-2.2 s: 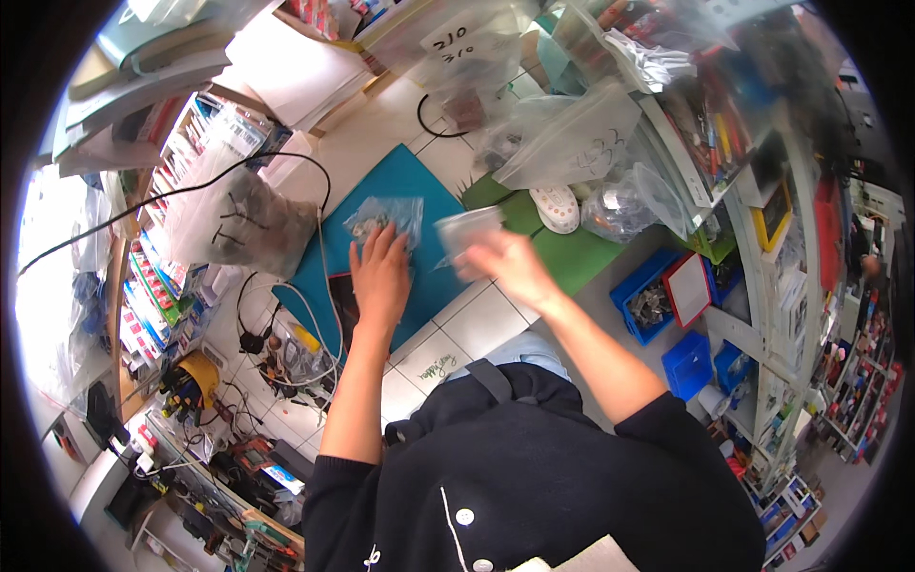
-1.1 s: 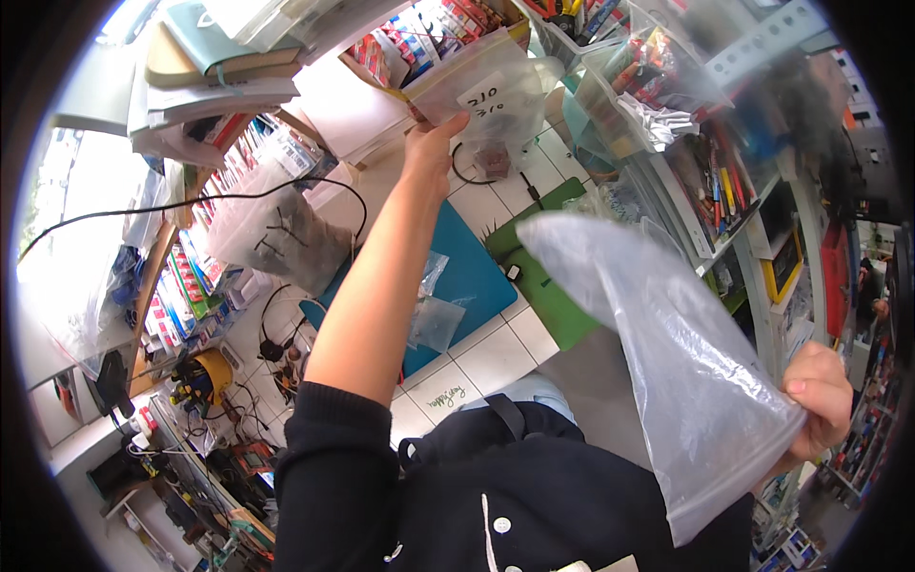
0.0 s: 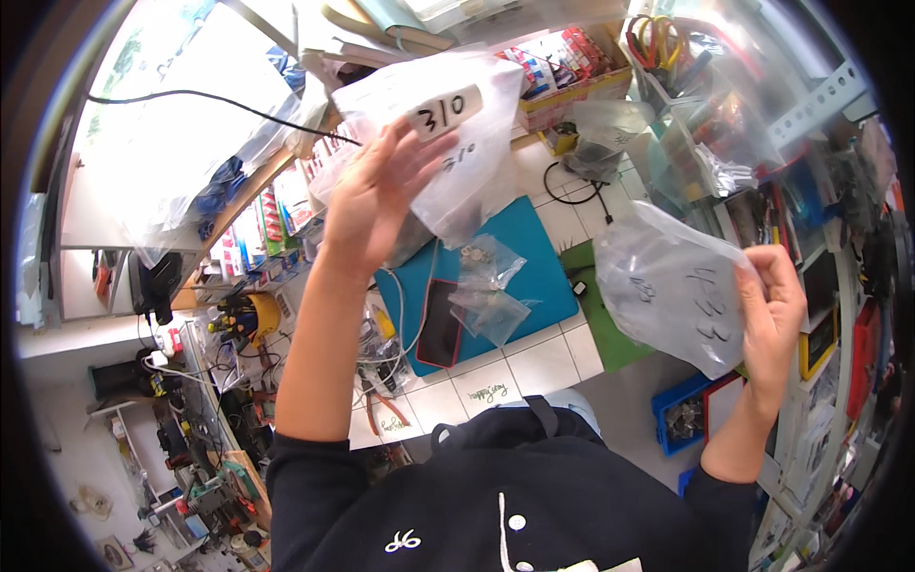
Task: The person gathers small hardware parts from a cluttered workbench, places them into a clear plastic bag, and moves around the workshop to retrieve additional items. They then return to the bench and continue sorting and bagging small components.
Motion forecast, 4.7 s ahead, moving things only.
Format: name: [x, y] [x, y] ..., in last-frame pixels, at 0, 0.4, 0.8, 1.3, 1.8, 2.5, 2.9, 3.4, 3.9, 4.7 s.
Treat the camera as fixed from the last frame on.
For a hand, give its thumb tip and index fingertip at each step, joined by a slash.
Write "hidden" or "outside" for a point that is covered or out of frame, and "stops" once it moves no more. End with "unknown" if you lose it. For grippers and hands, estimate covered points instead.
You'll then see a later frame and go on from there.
large clear zip bag marked 433: [672, 290] [599, 279] [597, 297] [537, 292] [509, 308] [548, 307] [633, 233] [641, 171] [660, 166] [643, 181]
clear zip bag marked 310: [440, 143] [484, 183] [440, 282] [426, 361] [431, 371] [441, 388] [529, 308] [549, 182] [380, 349] [353, 439]
left hand: [382, 131]/[425, 119] [429, 201]/[459, 194] [354, 285]/[405, 220] [446, 315]/[433, 304] [428, 319]/[413, 311] [453, 303]/[437, 307] [570, 214]/[561, 219] [598, 104]/[583, 81] [313, 268]/[325, 251] [298, 415]/[307, 405]
right hand: [738, 273]/[740, 280] [663, 333]/[676, 317] [607, 350]/[621, 344] [561, 366]/[576, 349] [599, 149]/[612, 128] [604, 257]/[604, 223] [623, 262]/[621, 247] [671, 199]/[676, 200] [644, 172]/[637, 167] [604, 286]/[599, 277]

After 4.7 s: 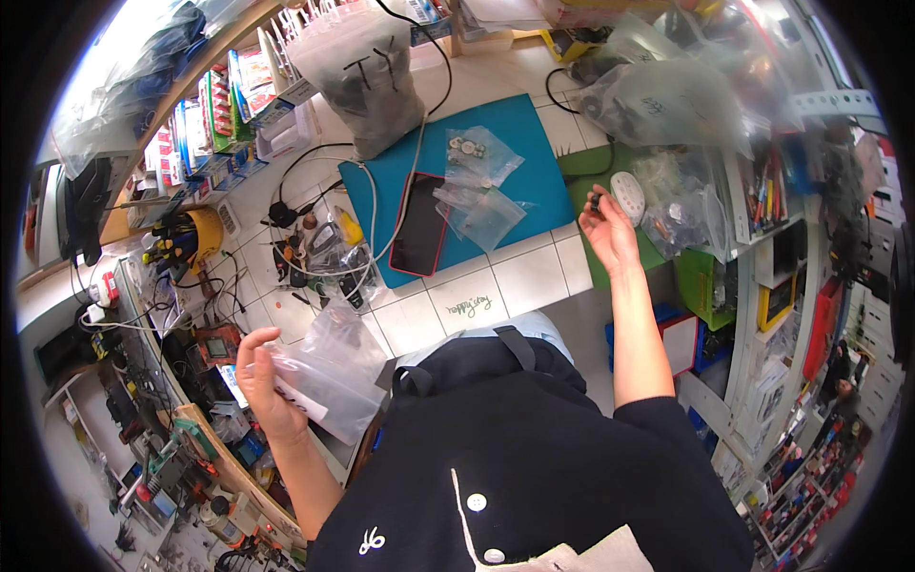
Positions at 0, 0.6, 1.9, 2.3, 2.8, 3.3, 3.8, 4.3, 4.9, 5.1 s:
clear zip bag marked 310: [326, 372] [317, 299] [223, 214] stops
clear bag of dark parts marked TY: [365, 79] [365, 79] [365, 79] [365, 79] [365, 79] [368, 77] [267, 298] [296, 294] [300, 302] [297, 305]
teal laptop: [457, 189] [457, 189] [456, 192] [462, 190] [489, 184] [488, 180] [486, 180] [490, 155] [498, 147] [493, 145]
phone in a red case: [420, 225] [420, 225] [422, 229] [422, 234] [456, 222] [455, 218] [455, 217] [462, 186] [468, 173] [459, 173]
small clear bag of round metal parts: [480, 156] [480, 156] [482, 159] [483, 166] [515, 158] [516, 153] [514, 157] [512, 111] [524, 103] [520, 103]
small clear zip pouch: [485, 217] [485, 217] [488, 222] [489, 225] [526, 216] [526, 213] [525, 215] [544, 169] [550, 168] [542, 174]
small black key fob part: [595, 202] [444, 283] hidden hidden hidden hidden hidden hidden hidden hidden
left hand: [258, 349]/[268, 334] [209, 320]/[223, 300] [373, 224]/[349, 216] [370, 225]/[358, 224] [412, 215]/[391, 214] [324, 89]/[329, 90] [182, 334]/[190, 297] [226, 331]/[232, 316] [244, 336]/[244, 323] [251, 344]/[249, 327]
right hand: [603, 198]/[596, 188] [440, 266]/[430, 258] [561, 179]/[566, 167] [558, 174]/[554, 168] [592, 170]/[586, 165] [578, 213]/[579, 209] [520, 228]/[502, 255] [539, 186]/[520, 199] [543, 182]/[524, 193] [530, 208]/[531, 224]

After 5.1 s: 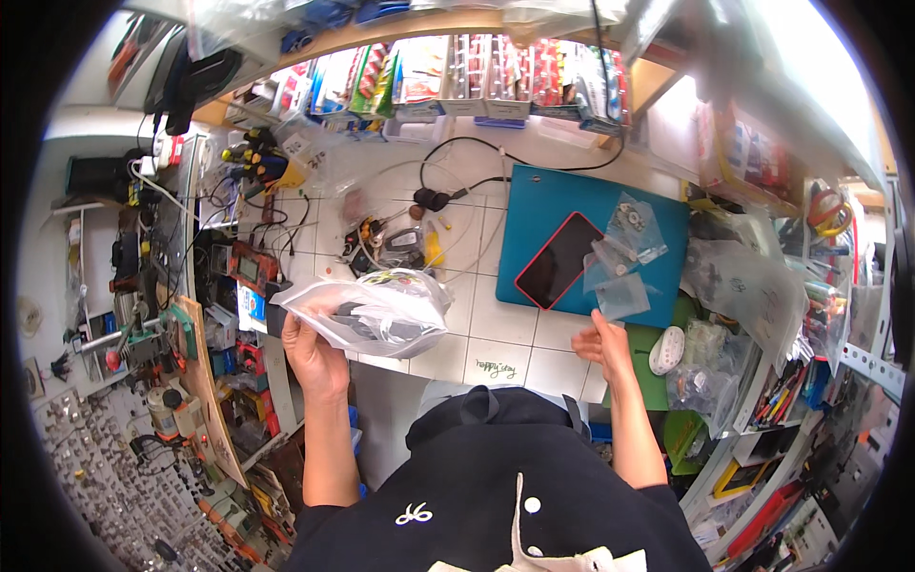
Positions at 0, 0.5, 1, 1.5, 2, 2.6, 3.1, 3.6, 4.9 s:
clear bag of dark parts marked TY: [369, 312] [319, 351] [319, 318] [325, 320] [349, 295] [332, 299] [335, 282] [368, 239] [370, 159]
black power cable with adapter: [430, 199] [429, 199] [500, 176] [483, 144] [460, 132] [452, 141] [547, 151] [553, 155] [538, 139]
left hand: [307, 319]/[311, 301] [266, 350]/[273, 340] [270, 316]/[274, 305] [275, 319]/[276, 305] [290, 293]/[291, 287] [287, 299]/[288, 287] [286, 284]/[288, 273] [313, 240]/[315, 233] [313, 172]/[317, 159]
right hand: [591, 315]/[583, 328] [613, 167]/[614, 166] [827, 295]/[832, 277] [776, 220]/[773, 215] [690, 223]/[688, 206] [470, 132]/[451, 118] [591, 160]/[577, 144] [619, 172]/[616, 160] [512, 178]/[521, 167]

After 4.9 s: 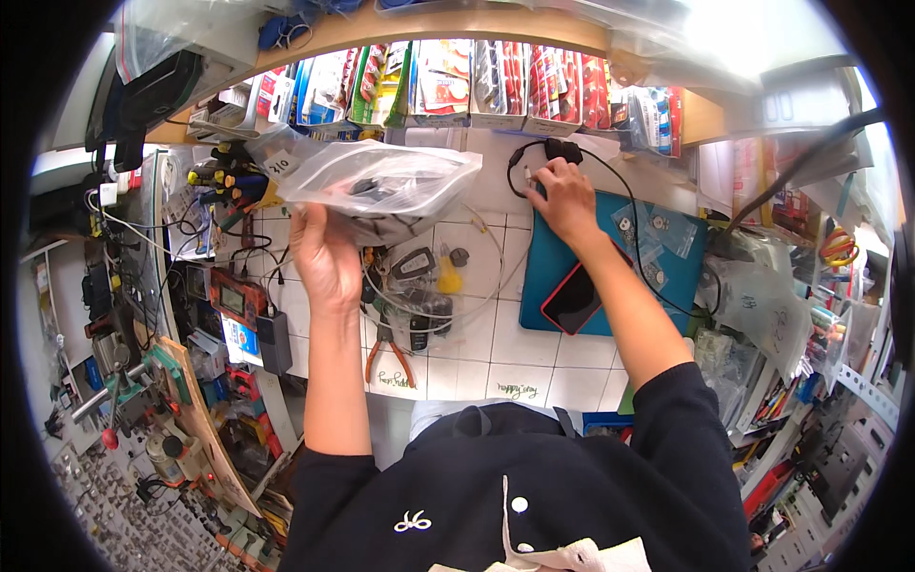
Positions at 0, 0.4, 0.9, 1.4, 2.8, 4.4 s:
clear bag of dark parts marked TY: [383, 189] [372, 167] [330, 234] [256, 460] [479, 179] [343, 493]
white charging cable: [515, 265] [515, 280] [551, 406] [407, 316] [637, 451] hidden
left hand: [311, 208]/[313, 188] [308, 171]/[316, 159] [259, 252]/[268, 228] [204, 478]/[205, 458] [388, 154]/[399, 160] [320, 483]/[331, 485]
right hand: [530, 191]/[540, 178] [517, 202]/[525, 201] [690, 488]/[690, 462] [472, 296]/[470, 287] [774, 502]/[769, 487] [577, 272]/[638, 264]

